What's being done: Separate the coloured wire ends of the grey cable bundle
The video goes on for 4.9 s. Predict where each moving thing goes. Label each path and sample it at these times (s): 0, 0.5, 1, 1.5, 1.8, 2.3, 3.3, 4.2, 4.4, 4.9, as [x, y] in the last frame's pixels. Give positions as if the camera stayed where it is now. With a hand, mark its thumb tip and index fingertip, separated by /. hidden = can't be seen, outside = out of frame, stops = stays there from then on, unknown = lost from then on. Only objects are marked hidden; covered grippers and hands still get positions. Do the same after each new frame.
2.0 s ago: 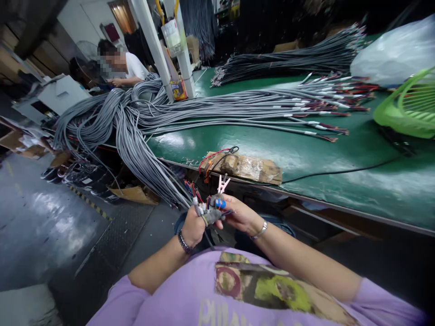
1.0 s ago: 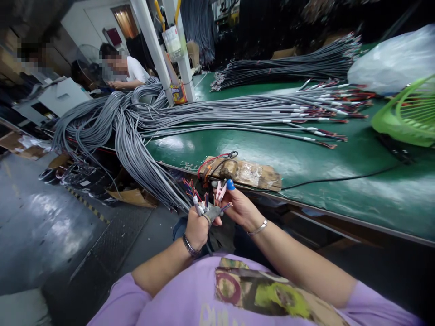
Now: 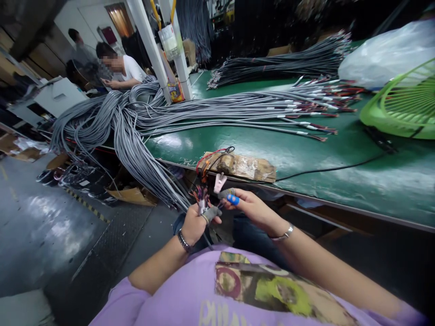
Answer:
grey cable bundle with coloured wire ends: [204, 208] [203, 210] [202, 208] [194, 208] [192, 206] [201, 199] stops
left hand: [220, 208]/[218, 213] [220, 215]/[217, 223] [218, 213]/[215, 215] [206, 202]/[206, 206] [204, 202]/[204, 206] [219, 200]/[215, 206] stops
right hand: [224, 201]/[220, 202] [210, 207]/[213, 210] [208, 203]/[213, 207] [212, 201]/[215, 205] [226, 185]/[224, 193] [223, 175]/[218, 185] [221, 175]/[215, 181] [226, 173]/[216, 183] [223, 173]/[214, 181] [227, 172]/[217, 182]

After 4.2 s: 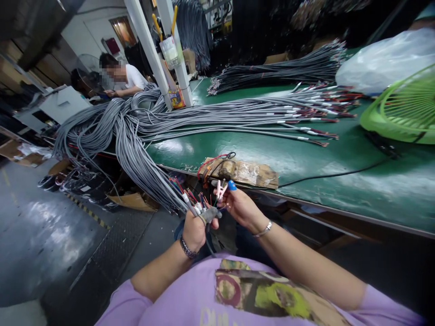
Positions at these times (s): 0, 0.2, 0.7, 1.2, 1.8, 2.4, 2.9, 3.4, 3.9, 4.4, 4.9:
grey cable bundle with coloured wire ends: [200, 210] [201, 208] [202, 209] [200, 211] [200, 210] [208, 221] [203, 217] [199, 217] stops
left hand: [216, 207]/[216, 216] [218, 204]/[218, 214] [218, 206]/[218, 217] [214, 205]/[214, 215] [216, 205]/[217, 218] [225, 223]/[221, 231] [218, 215]/[219, 225] [214, 215]/[217, 221] [214, 217]/[216, 228] [213, 217]/[216, 224] [210, 214]/[214, 223]
right hand: [227, 180]/[218, 189] [225, 179]/[216, 188] [229, 179]/[219, 188] [228, 183]/[217, 190] [228, 180]/[218, 189] [212, 216]/[214, 218] [219, 211]/[221, 214] [218, 205]/[218, 211] [214, 214]/[219, 217] [217, 202]/[223, 205] [209, 209]/[212, 213]

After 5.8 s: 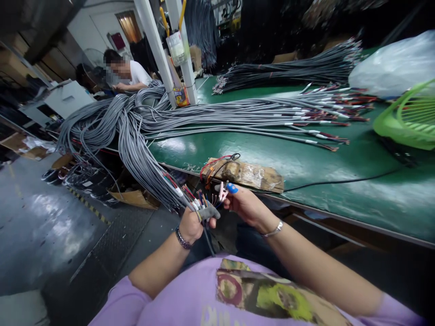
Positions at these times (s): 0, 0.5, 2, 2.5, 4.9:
grey cable bundle with coloured wire ends: [198, 207] [204, 204] [203, 210] [201, 212] [201, 220]
left hand: [214, 209]/[216, 213] [221, 208]/[222, 213] [221, 210]/[222, 221] [217, 211]/[220, 218] [216, 217]/[216, 228]
right hand: [228, 184]/[223, 194] [230, 179]/[218, 188] [233, 181]/[223, 190] [229, 184]/[220, 190] [219, 209]/[215, 212]

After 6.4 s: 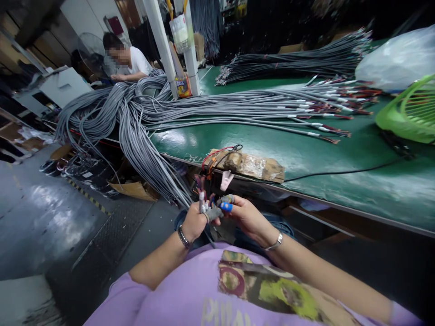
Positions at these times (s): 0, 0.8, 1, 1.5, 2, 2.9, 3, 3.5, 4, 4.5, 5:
grey cable bundle with coloured wire ends: [204, 206] [203, 207] [202, 207] [199, 204] [201, 207] [203, 206] [203, 207] [206, 207] [200, 207] [204, 196] [207, 194]
left hand: [221, 208]/[220, 220] [217, 207]/[216, 221] [216, 205]/[217, 220] [214, 203]/[215, 215] [215, 203]/[216, 218] [216, 204]/[218, 218] [218, 206]/[218, 218] [222, 209]/[221, 217] [214, 202]/[216, 215] [220, 193]/[221, 205] [224, 194]/[224, 202]
right hand: [221, 206]/[222, 206] [215, 204]/[220, 206] [217, 205]/[221, 207] [227, 191]/[228, 194] [217, 201]/[219, 204] [219, 200]/[220, 203] [218, 201]/[218, 202] [218, 200]/[224, 205] [219, 193]/[224, 198] [230, 177]/[226, 187] [232, 170]/[224, 178]

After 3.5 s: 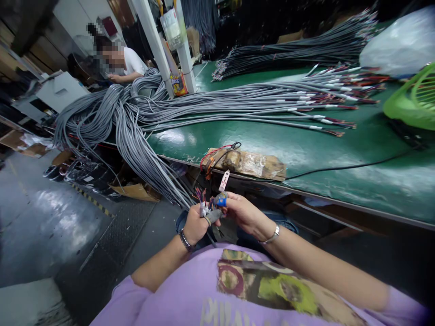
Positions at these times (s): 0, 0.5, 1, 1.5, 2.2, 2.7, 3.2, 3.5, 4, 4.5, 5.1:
grey cable bundle with coloured wire ends: [205, 209] [199, 209] [201, 198] [205, 196] [197, 207] [191, 211] [205, 219] [212, 217] [180, 211] [209, 215] [198, 208]
left hand: [222, 211]/[220, 219] [213, 204]/[215, 217] [218, 195]/[219, 207] [222, 195]/[223, 204] [213, 204]/[216, 210] [205, 205]/[214, 204] [221, 223]/[218, 230] [225, 224]/[221, 231] [196, 205]/[202, 202] [224, 222]/[221, 219] [212, 204]/[215, 215]
right hand: [216, 202]/[223, 207] [217, 195]/[223, 200] [227, 177]/[225, 188] [230, 170]/[223, 179] [236, 180]/[231, 189] [235, 198]/[230, 200] [212, 220]/[214, 217] [214, 217]/[215, 215] [228, 205]/[231, 208] [214, 210]/[219, 211] [221, 209]/[226, 213]

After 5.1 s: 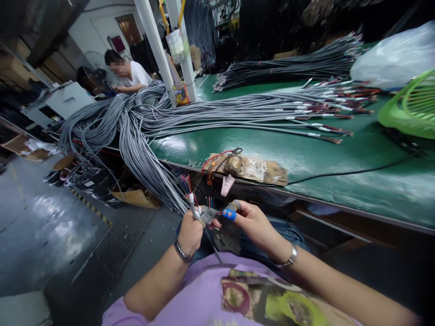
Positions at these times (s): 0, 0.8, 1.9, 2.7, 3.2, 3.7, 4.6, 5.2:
grey cable bundle with coloured wire ends: [200, 212] [206, 212] [201, 211] [209, 202] [208, 204] [207, 204] [208, 202] [204, 205]
left hand: [215, 208]/[218, 220] [224, 212]/[221, 225] [218, 209]/[217, 218] [227, 204]/[222, 212] [226, 207]/[222, 215] [226, 203]/[224, 213] [227, 202]/[223, 213] [223, 204]/[222, 213]
right hand: [223, 213]/[228, 217] [221, 204]/[223, 212] [235, 194]/[230, 207] [231, 175]/[224, 186] [234, 174]/[222, 185] [230, 181]/[225, 190] [230, 180]/[223, 185] [229, 179]/[222, 184]

